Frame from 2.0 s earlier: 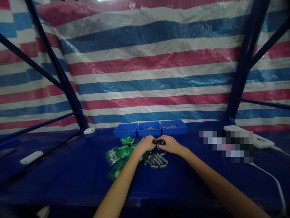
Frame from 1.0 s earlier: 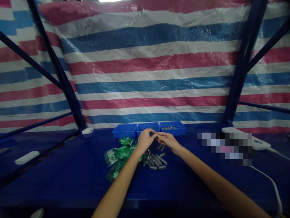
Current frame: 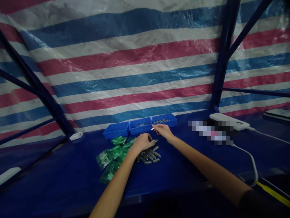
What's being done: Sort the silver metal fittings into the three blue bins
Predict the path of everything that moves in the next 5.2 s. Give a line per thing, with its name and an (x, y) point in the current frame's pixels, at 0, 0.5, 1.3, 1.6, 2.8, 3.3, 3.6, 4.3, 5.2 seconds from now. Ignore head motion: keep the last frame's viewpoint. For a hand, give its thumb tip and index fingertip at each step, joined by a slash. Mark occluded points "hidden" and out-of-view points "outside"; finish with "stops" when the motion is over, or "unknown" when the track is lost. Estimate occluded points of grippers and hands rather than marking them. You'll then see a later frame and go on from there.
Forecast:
left hand: (154, 144)/(152, 141) (153, 144)/(151, 142) (151, 140)/(151, 138) (147, 127)/(148, 126) (157, 145)/(157, 143) (157, 145)/(154, 143) (150, 131)/(150, 131) (151, 125)/(152, 129) (157, 144)/(155, 146)
right hand: (152, 125)/(153, 129) (152, 128)/(151, 128) (149, 127)/(147, 120) (149, 127)/(146, 128) (152, 125)/(151, 125) (148, 128)/(147, 121) (150, 126)/(147, 127) (151, 123)/(150, 123) (146, 128)/(144, 126)

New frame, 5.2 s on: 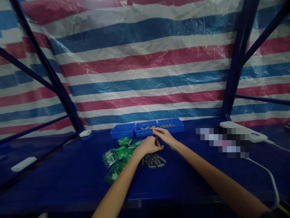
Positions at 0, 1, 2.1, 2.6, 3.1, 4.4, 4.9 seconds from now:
left hand: (163, 148)/(160, 150) (155, 130)/(155, 128) (164, 146)/(163, 144) (163, 147)/(163, 141) (145, 133)/(146, 132) (157, 142)/(155, 142) (156, 128)/(154, 135)
right hand: (153, 131)/(150, 128) (152, 135)/(152, 131) (158, 127)/(159, 130) (154, 134)/(152, 131) unknown

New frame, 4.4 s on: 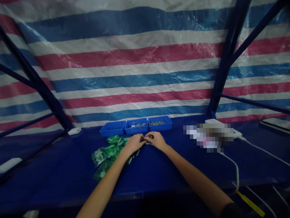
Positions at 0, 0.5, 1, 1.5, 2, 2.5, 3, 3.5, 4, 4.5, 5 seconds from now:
left hand: (146, 140)/(144, 140) (144, 128)/(143, 134) (144, 131)/(143, 139) (151, 179)/(151, 157) (146, 175)/(143, 156) (147, 170)/(143, 157) (144, 171)/(145, 166) (145, 131)/(145, 136) (142, 128)/(144, 132) (142, 129)/(141, 125) (143, 129)/(144, 130)
right hand: (145, 138)/(144, 138) (143, 132)/(141, 129) (148, 129)/(147, 131) (138, 134)/(138, 125) (164, 161)/(165, 146) (163, 156)/(163, 143) (159, 150)/(158, 145) (147, 135)/(145, 128) (143, 129)/(141, 129) (145, 125)/(146, 126) (145, 125)/(144, 127)

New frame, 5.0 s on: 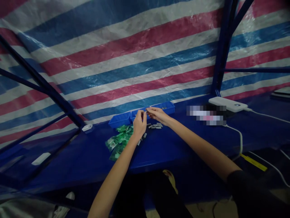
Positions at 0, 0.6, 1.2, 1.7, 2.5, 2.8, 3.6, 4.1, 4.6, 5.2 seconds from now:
silver metal fitting: hidden hidden hidden hidden hidden hidden (150, 123) (148, 117) (142, 117) (143, 118)
left hand: (146, 113)/(146, 115) (169, 136)/(167, 139) (167, 141)/(163, 139) (172, 158)/(167, 155) (163, 144)/(159, 144) (160, 137)/(156, 139) (146, 124)/(146, 125) (144, 120)/(146, 125) (141, 119)/(146, 124) (141, 119)/(144, 122)
right hand: (146, 110)/(146, 112) (146, 111)/(146, 108) (162, 131)/(158, 123) (144, 132)/(142, 127) (146, 133)/(144, 131) (150, 128)/(146, 127) (151, 126)/(148, 124) (147, 118)/(147, 114) (143, 119)/(142, 112) (143, 118)/(142, 116)

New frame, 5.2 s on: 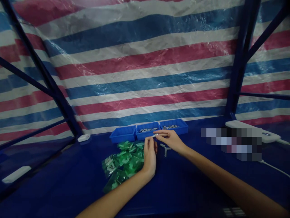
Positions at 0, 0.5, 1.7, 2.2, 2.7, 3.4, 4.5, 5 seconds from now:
silver metal fitting: (155, 136) (162, 134) hidden hidden hidden hidden hidden hidden
silver metal fitting: hidden hidden (157, 139) (152, 138) (167, 129) (161, 132) hidden hidden
left hand: (152, 137)/(155, 141) (171, 156)/(169, 154) (157, 140)/(156, 138) (152, 137)/(151, 135) (164, 147)/(164, 139) (178, 163)/(178, 160) (157, 137)/(156, 138) (164, 153)/(169, 146)
right hand: (156, 136)/(153, 133) (160, 132)/(161, 132) (156, 132)/(157, 140) (154, 137)/(151, 137) (167, 124)/(165, 128) (159, 132)/(159, 129) (156, 133)/(155, 133) (159, 132)/(160, 134)

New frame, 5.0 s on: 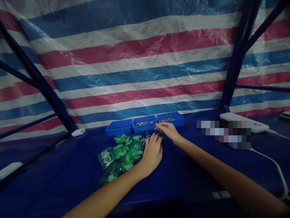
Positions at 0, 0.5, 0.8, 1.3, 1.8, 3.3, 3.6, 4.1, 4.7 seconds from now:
silver metal fitting: (156, 128) (156, 129) (156, 129) (153, 123) hidden hidden hidden hidden hidden
silver metal fitting: (162, 137) (167, 147) (171, 150) (175, 156) (154, 130) hidden hidden hidden hidden
left hand: (161, 145)/(165, 139) (166, 148)/(169, 146) (170, 151)/(171, 149) (175, 157)/(174, 155) (156, 132)/(154, 132) (184, 172)/(190, 163) (182, 168)/(189, 158) (179, 164)/(179, 156) (155, 158)/(155, 156)
right hand: (156, 124)/(156, 127) (156, 126)/(155, 129) (157, 127)/(155, 128) (155, 125)/(153, 123) (154, 123)/(153, 129) (169, 132)/(166, 123) (207, 125)/(213, 115) (181, 132)/(180, 123) (156, 143)/(152, 131)

